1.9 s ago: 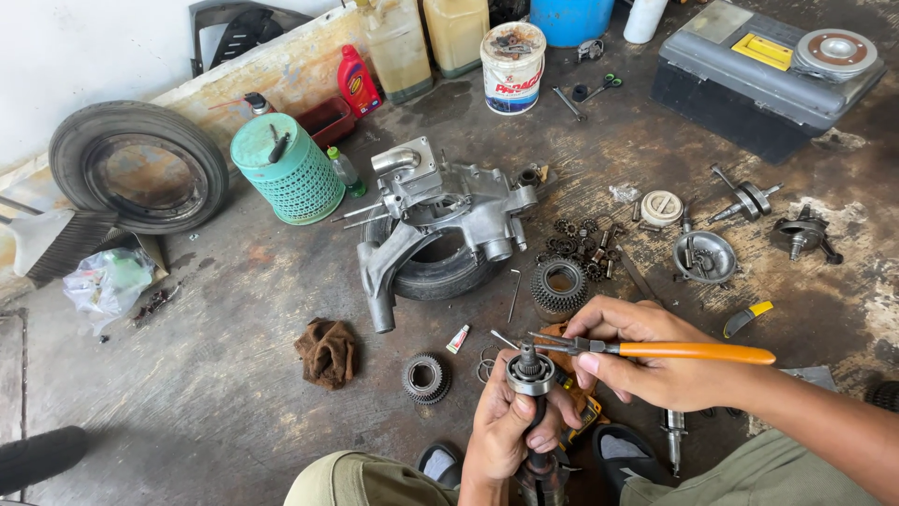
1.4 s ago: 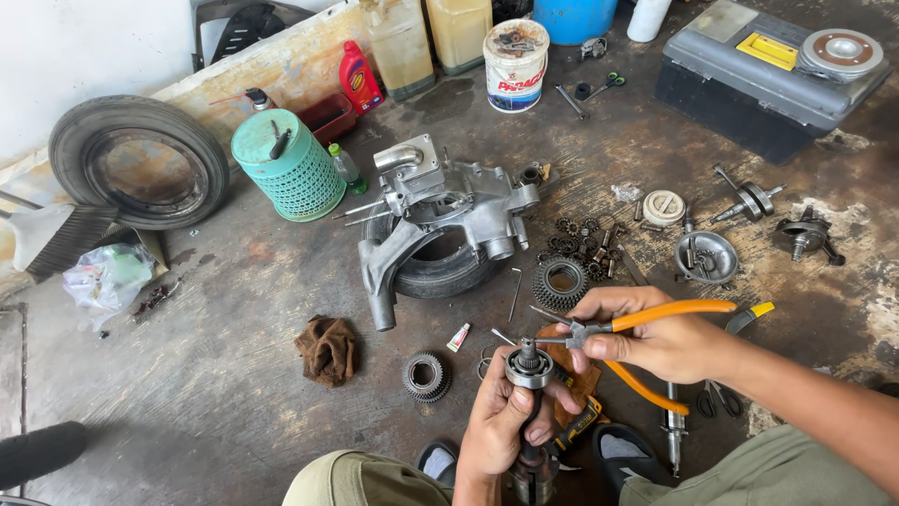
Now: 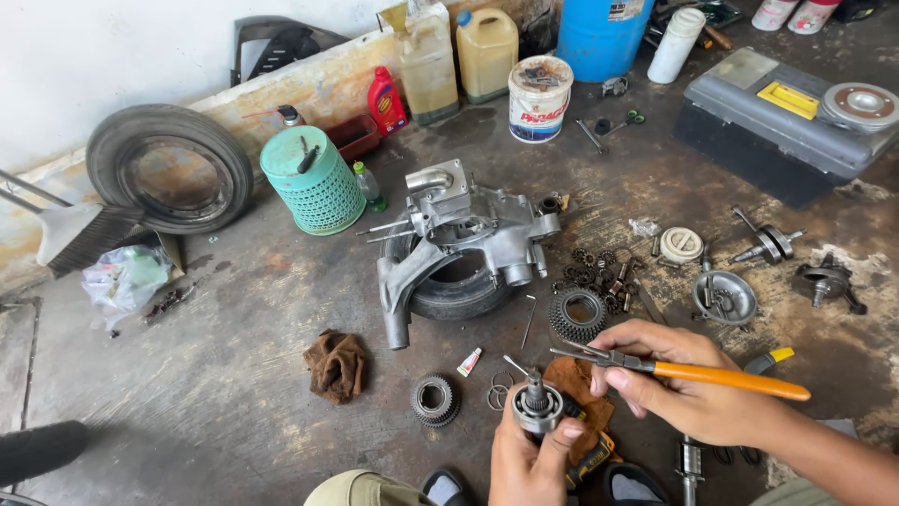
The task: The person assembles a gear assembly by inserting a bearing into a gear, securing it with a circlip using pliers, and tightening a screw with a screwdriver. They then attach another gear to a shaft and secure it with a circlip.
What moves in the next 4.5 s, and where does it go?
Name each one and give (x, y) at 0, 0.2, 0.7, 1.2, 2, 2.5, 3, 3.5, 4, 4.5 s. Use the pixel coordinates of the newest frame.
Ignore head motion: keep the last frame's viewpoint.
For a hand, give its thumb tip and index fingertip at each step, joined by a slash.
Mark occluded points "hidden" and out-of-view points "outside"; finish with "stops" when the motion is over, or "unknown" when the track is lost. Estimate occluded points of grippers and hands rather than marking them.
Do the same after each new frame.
orange-handled circlip pliers: (667, 371) (661, 382) (653, 381) (651, 391) (678, 346) (626, 405) (614, 408) (617, 380) (605, 377) (616, 376)
metal shaft with ball bearing: (538, 410) (536, 406) (538, 408) (545, 410) (501, 396) (519, 396) stops
left hand: (578, 423)/(558, 395) (572, 418)/(568, 395) (573, 420)/(573, 398) (579, 424)/(580, 407) (532, 401)/(526, 377) (551, 404)/(532, 378) (562, 404)/(531, 371) (542, 407)/(517, 368) stops
right hand: (621, 377)/(599, 351) (613, 395)/(587, 378) (607, 394)/(583, 379) (599, 402)/(578, 381) (631, 354)/(610, 350) (586, 410)/(565, 390) (576, 409)/(563, 383) (579, 395)/(549, 367) (583, 350)/(544, 399) (579, 385)/(570, 408)

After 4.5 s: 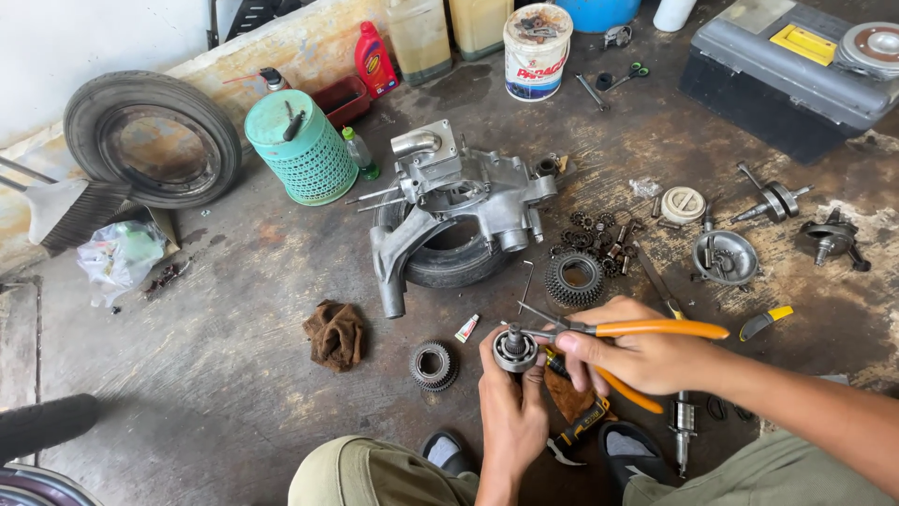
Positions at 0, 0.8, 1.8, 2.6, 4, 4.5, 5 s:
orange-handled circlip pliers: (607, 333) (616, 377) (626, 348) (595, 342) (662, 330) (624, 360) (628, 344)
metal shaft with ball bearing: (515, 353) (507, 353) (495, 376) (522, 364) (522, 346) stops
left hand: (538, 362)/(512, 328) (529, 364)/(488, 321) (540, 365)/(535, 351) (553, 358)/(534, 338) (531, 356)/(518, 325) (542, 355)/(514, 324) (544, 367)/(539, 341)
right hand: (569, 343)/(561, 367) (571, 378)/(543, 347) (582, 362)/(557, 369) (564, 346)/(547, 333) (606, 336)/(575, 317) (576, 360)/(555, 345) (576, 355)/(548, 330)

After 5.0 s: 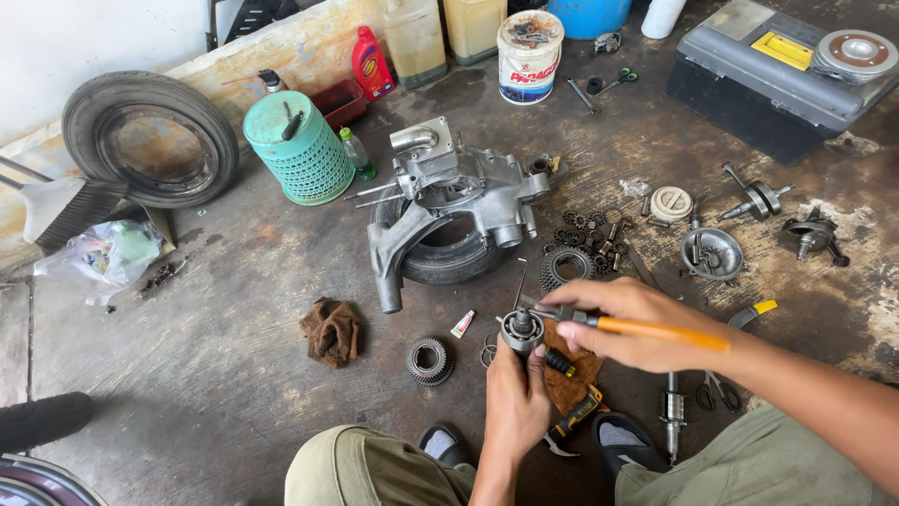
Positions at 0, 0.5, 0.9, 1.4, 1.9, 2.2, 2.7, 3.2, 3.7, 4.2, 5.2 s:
orange-handled circlip pliers: (618, 325) (607, 318) (613, 350) (599, 316) (612, 342) (599, 319) (612, 319) (660, 322) (645, 328) (647, 332) (619, 346)
metal shaft with ball bearing: (523, 333) (514, 335) (516, 335) (512, 335) (514, 337) (512, 339) (517, 333) (487, 322) (517, 349) (527, 357) (519, 342)
left hand: (538, 351)/(533, 327) (527, 353)/(525, 330) (529, 353)/(528, 333) (525, 350)/(524, 331) (527, 356)/(525, 338) (528, 350)/(525, 335) (533, 351)/(526, 334) (511, 336)/(515, 334) (537, 366)/(546, 357) (538, 378)/(568, 356) (543, 357)/(542, 339)
right hand: (569, 335)/(542, 313) (568, 323)/(554, 335) (580, 325)/(544, 309) (564, 314)/(540, 332) (569, 345)/(544, 316) (565, 315)/(538, 338) (570, 330)/(568, 329) (607, 323)/(595, 320) (598, 339)/(551, 319) (592, 342)/(551, 321) (576, 345)/(533, 303)

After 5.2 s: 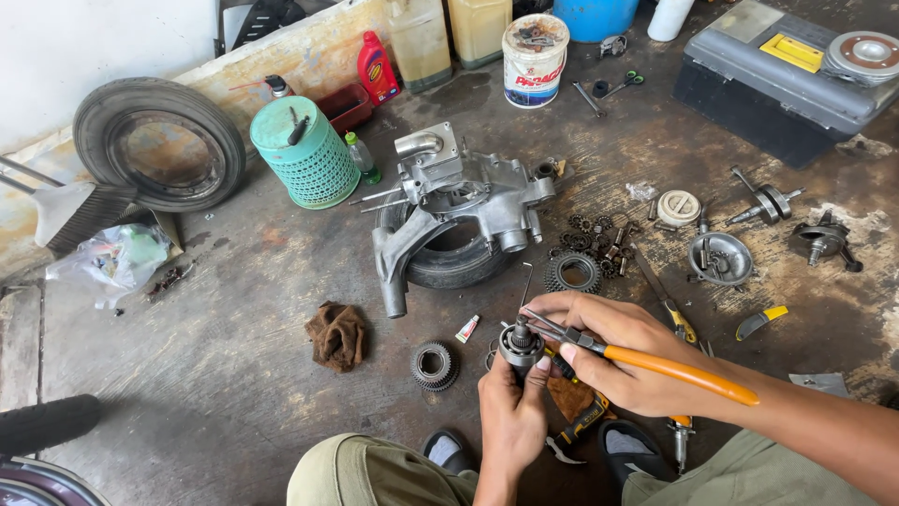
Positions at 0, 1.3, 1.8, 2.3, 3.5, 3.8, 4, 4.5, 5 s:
orange-handled circlip pliers: (621, 356) (608, 337) (607, 339) (598, 315) (603, 325) (614, 354) (613, 355) (611, 348) (616, 341)
left hand: (545, 365)/(544, 347) (533, 360)/(526, 342) (532, 362)/(525, 341) (530, 360)/(518, 340) (528, 361)/(523, 343) stops
right hand: (577, 354)/(535, 311) (570, 342)/(549, 321) (568, 356)/(547, 319) (563, 325)/(543, 320) (574, 314)/(529, 330) (568, 351)/(541, 321) (566, 352)/(543, 319) (565, 350)/(539, 328) (567, 340)/(541, 326)

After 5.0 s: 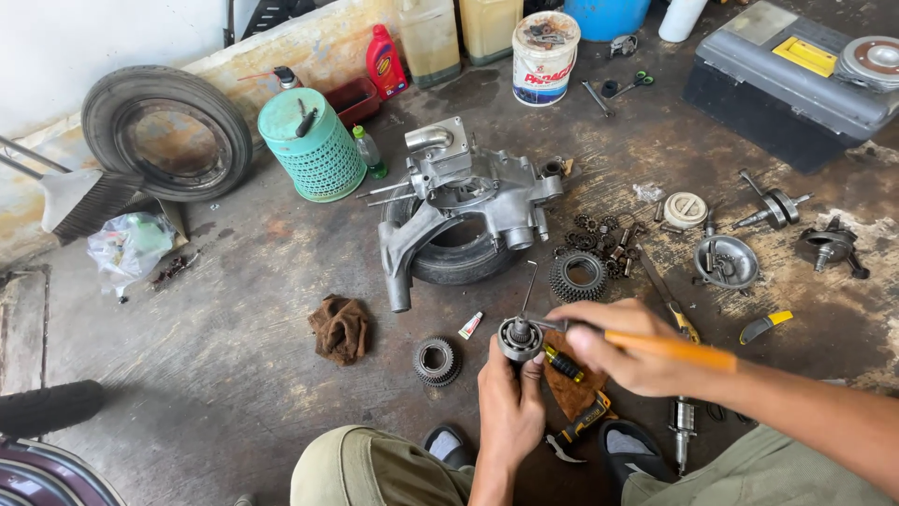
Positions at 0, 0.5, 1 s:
orange-handled circlip pliers: (625, 340) (600, 322) (646, 287)
metal shaft with ball bearing: (520, 342) (514, 338) (502, 336)
right hand: (575, 337)/(549, 323) (577, 304)/(536, 333) (614, 287)/(596, 257)

